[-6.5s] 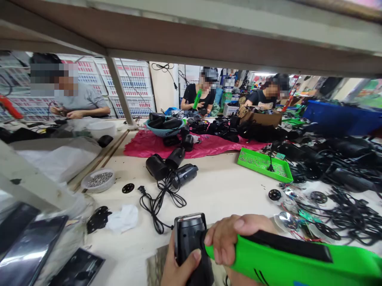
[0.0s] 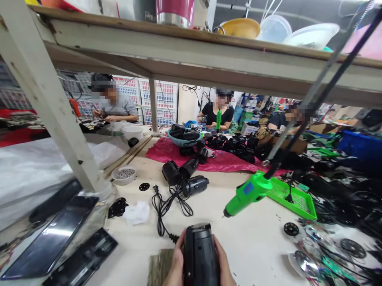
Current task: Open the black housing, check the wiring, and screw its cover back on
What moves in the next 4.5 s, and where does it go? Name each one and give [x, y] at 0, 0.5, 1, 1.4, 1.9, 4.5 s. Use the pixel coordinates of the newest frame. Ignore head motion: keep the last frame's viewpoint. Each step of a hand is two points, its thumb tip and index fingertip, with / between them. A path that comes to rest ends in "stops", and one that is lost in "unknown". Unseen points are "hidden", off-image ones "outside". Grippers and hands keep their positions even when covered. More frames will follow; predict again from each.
black housing body with wiring: [199, 258] [199, 261] [195, 265] [188, 269] hidden [191, 268]
black housing cover: [201, 257] [202, 259] [200, 263] [237, 258] [246, 248] [248, 249]
left hand: [175, 246]/[187, 232] [184, 254]/[186, 241] [181, 243]/[189, 237] [172, 236]/[196, 242] unknown

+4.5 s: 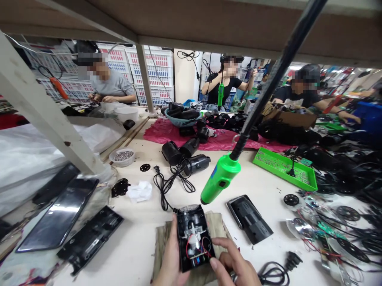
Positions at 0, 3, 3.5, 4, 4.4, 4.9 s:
black housing body with wiring: [194, 237] hidden [206, 235] stops

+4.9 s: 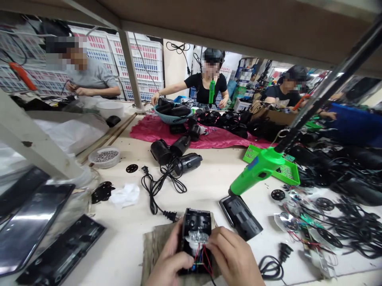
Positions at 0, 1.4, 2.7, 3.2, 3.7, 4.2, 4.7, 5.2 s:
black housing body with wiring: [196, 240] [192, 239] [197, 246] [196, 245] [194, 242] [189, 235] stops
left hand: [187, 253]/[188, 217] [179, 225]/[196, 223] [187, 235]/[195, 220] [186, 234]/[194, 222] [180, 235]/[182, 216] [176, 226]/[187, 218] [177, 227]/[189, 221] [174, 225]/[188, 220]
right hand: [212, 241]/[208, 246] [208, 237]/[206, 239] [219, 251]/[211, 240] [215, 247]/[210, 239] [241, 237]/[238, 226] [242, 229]/[244, 209] [211, 261]/[206, 245] [212, 252]/[201, 244]

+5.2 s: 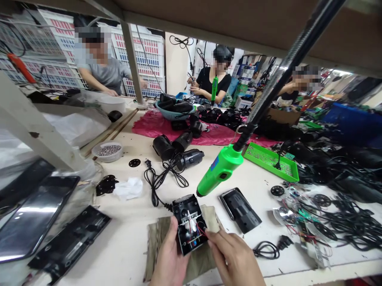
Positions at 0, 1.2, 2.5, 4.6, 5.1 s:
black housing body with wiring: [190, 225] [188, 220] [183, 218] [189, 228] [188, 229]
black housing cover: [240, 211] [240, 211] [240, 211] [194, 225] [192, 225]
left hand: [177, 216]/[190, 212] [197, 236]/[186, 210] [194, 228]/[175, 209] [169, 221]/[180, 205] [184, 229]/[179, 208]
right hand: [214, 241]/[204, 235] [217, 245]/[205, 235] [204, 229]/[197, 228] [194, 250]/[205, 216] [192, 252]/[205, 216]

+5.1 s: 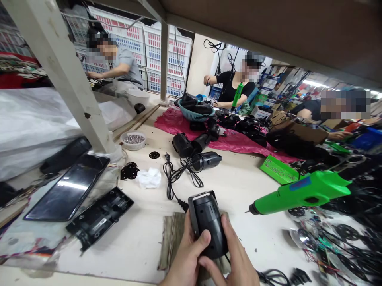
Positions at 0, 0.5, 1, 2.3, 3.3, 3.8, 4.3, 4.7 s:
black housing body with wiring: [206, 228] [206, 226] [205, 222] [220, 236] [189, 234] [193, 235] stops
black housing cover: [209, 226] [208, 223] [208, 220] [222, 234] [195, 232] stops
left hand: [206, 227]/[195, 206] [215, 223]/[197, 203] [210, 216]/[199, 205] unknown
right hand: [209, 252]/[224, 219] [210, 250]/[227, 220] [228, 252]/[229, 251] [241, 255]/[222, 232] [215, 248]/[212, 247] [215, 240]/[211, 244] [215, 236]/[216, 240] [216, 253]/[207, 250]

